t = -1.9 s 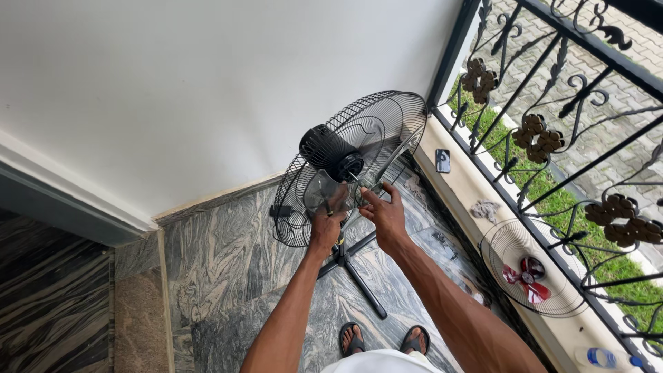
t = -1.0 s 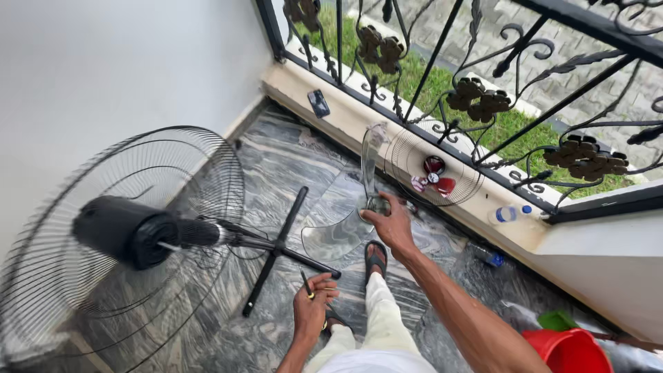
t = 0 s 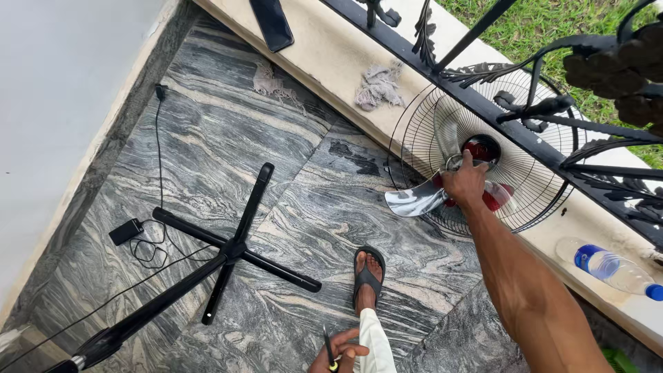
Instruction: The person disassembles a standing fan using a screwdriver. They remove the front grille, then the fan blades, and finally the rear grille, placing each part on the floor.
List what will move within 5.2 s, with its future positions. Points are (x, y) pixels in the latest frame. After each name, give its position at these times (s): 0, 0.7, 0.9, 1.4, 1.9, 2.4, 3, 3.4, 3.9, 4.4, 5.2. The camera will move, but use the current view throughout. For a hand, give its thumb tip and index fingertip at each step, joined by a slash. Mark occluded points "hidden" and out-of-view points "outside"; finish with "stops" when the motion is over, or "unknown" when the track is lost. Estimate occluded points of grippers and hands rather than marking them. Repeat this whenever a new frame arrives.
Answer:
clear plastic fan blades: (452, 174) (422, 274) stops
yellow and black screwdriver: (329, 352) outside outside outside outside outside outside outside outside outside outside
left hand: (352, 344)/(352, 332) outside outside outside outside outside outside outside outside outside outside
right hand: (445, 172)/(470, 150) outside outside outside outside outside outside outside outside outside outside

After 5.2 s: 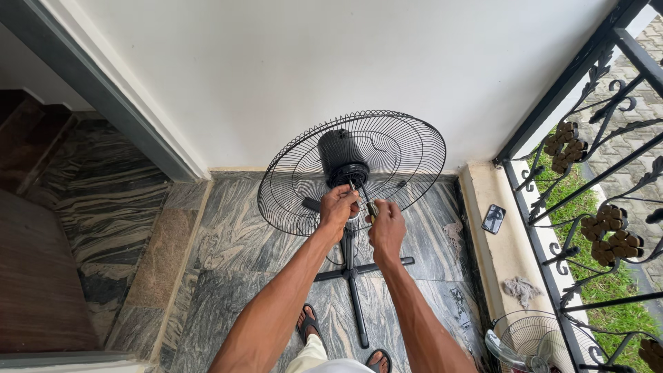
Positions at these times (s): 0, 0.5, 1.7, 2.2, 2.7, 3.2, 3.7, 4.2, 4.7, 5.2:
yellow and black screwdriver: (370, 206) (371, 206) (353, 227) (350, 217) (349, 215) (348, 213) stops
left hand: (357, 191)/(354, 187) (355, 190)/(353, 186) (328, 194)/(336, 194) (329, 191)/(332, 189) (331, 190)/(331, 187) (330, 190)/(331, 187) (329, 185)/(333, 188) (330, 184)/(335, 189) (330, 184)/(335, 189) (324, 170)/(322, 166)
right hand: (379, 205)/(375, 205) (367, 207)/(372, 203) (358, 221)/(351, 219) (354, 211)/(350, 213) (355, 209)/(350, 211) (353, 210)/(348, 208) (352, 210)/(348, 209) (352, 211)/(348, 211) (352, 209)/(347, 210) (350, 203)/(341, 202)

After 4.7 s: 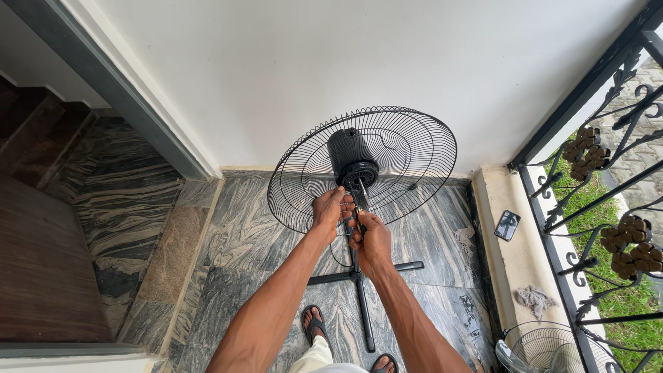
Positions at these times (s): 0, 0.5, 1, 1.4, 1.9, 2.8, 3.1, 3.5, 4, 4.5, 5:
yellow and black screwdriver: (357, 218) (358, 215) (353, 215) (342, 213) (352, 228) (353, 219) (353, 220) (349, 223) (346, 219) (344, 221) (343, 215)
left hand: (341, 188)/(345, 193) (335, 175)/(334, 170) (317, 116)/(315, 109) (347, 155)/(350, 134) (353, 161)/(357, 137) (275, 225)/(274, 226) (314, 247)/(320, 252) (333, 187)/(349, 198) (322, 178)/(352, 196) (332, 176)/(352, 196) (330, 173)/(359, 193)
right hand: (362, 214)/(358, 215) (361, 208)/(352, 206) (357, 210)/(346, 205) (344, 220)/(339, 217) (361, 233)/(358, 226) (362, 224)/(366, 228) (356, 230)/(364, 227) (362, 231)/(356, 228) (355, 230)/(356, 226) (353, 230)/(350, 226) (353, 225)/(352, 218)

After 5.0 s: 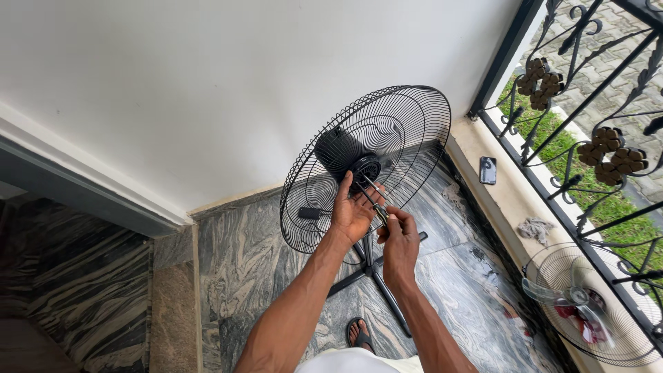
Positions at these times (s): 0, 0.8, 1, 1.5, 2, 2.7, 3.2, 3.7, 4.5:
yellow and black screwdriver: (378, 210) (375, 193) (375, 194) (373, 187) (369, 166) (374, 165) (370, 164) (371, 177) (384, 197)
left hand: (346, 174)/(376, 184) (332, 161)/(362, 166) (330, 160)/(361, 164) (330, 159)/(363, 161) (329, 132)/(359, 136) (326, 132)/(356, 138) (325, 136)/(356, 144) (327, 149)/(356, 151) (334, 159)/(365, 164)
right hand: (392, 216)/(387, 210) (381, 196)/(377, 194) (383, 200)/(376, 196) (380, 194)/(376, 192) (377, 172)/(375, 165) (372, 168)/(374, 161) (378, 165)/(376, 170) (373, 177)/(378, 174) (383, 202)/(386, 195)

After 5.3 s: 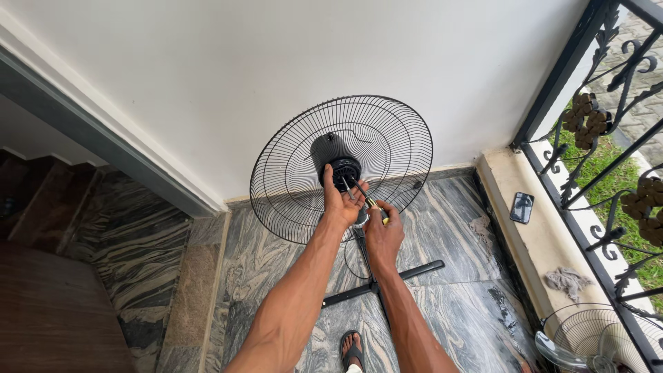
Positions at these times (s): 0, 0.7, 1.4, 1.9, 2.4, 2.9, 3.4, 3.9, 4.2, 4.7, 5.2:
right hand: (374, 208)/(375, 204) (370, 205)/(373, 200) (383, 199)/(387, 197) (382, 198)/(385, 197) (395, 197)/(393, 201) (386, 196)/(388, 201) (375, 202)/(386, 194) (380, 198)/(389, 192) (380, 197)/(393, 190) (380, 198)/(394, 192) (390, 193)/(397, 194)

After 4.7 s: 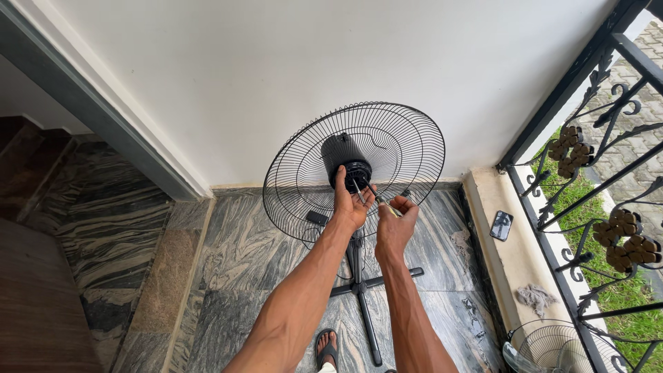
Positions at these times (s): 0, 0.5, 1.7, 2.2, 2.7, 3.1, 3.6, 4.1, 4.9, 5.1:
yellow and black screwdriver: (383, 202) (382, 200) (378, 200) (378, 198) (382, 199) (380, 201) (379, 199) (377, 200) (366, 217) (362, 212)
right hand: (383, 202)/(397, 198) (394, 199)/(400, 200) (389, 195)/(395, 203) (380, 199)/(393, 201) (385, 200)/(400, 196) (393, 197)/(398, 201) (384, 196)/(397, 198) (383, 201)/(394, 196) (372, 224)/(372, 220) (366, 217)/(367, 214)

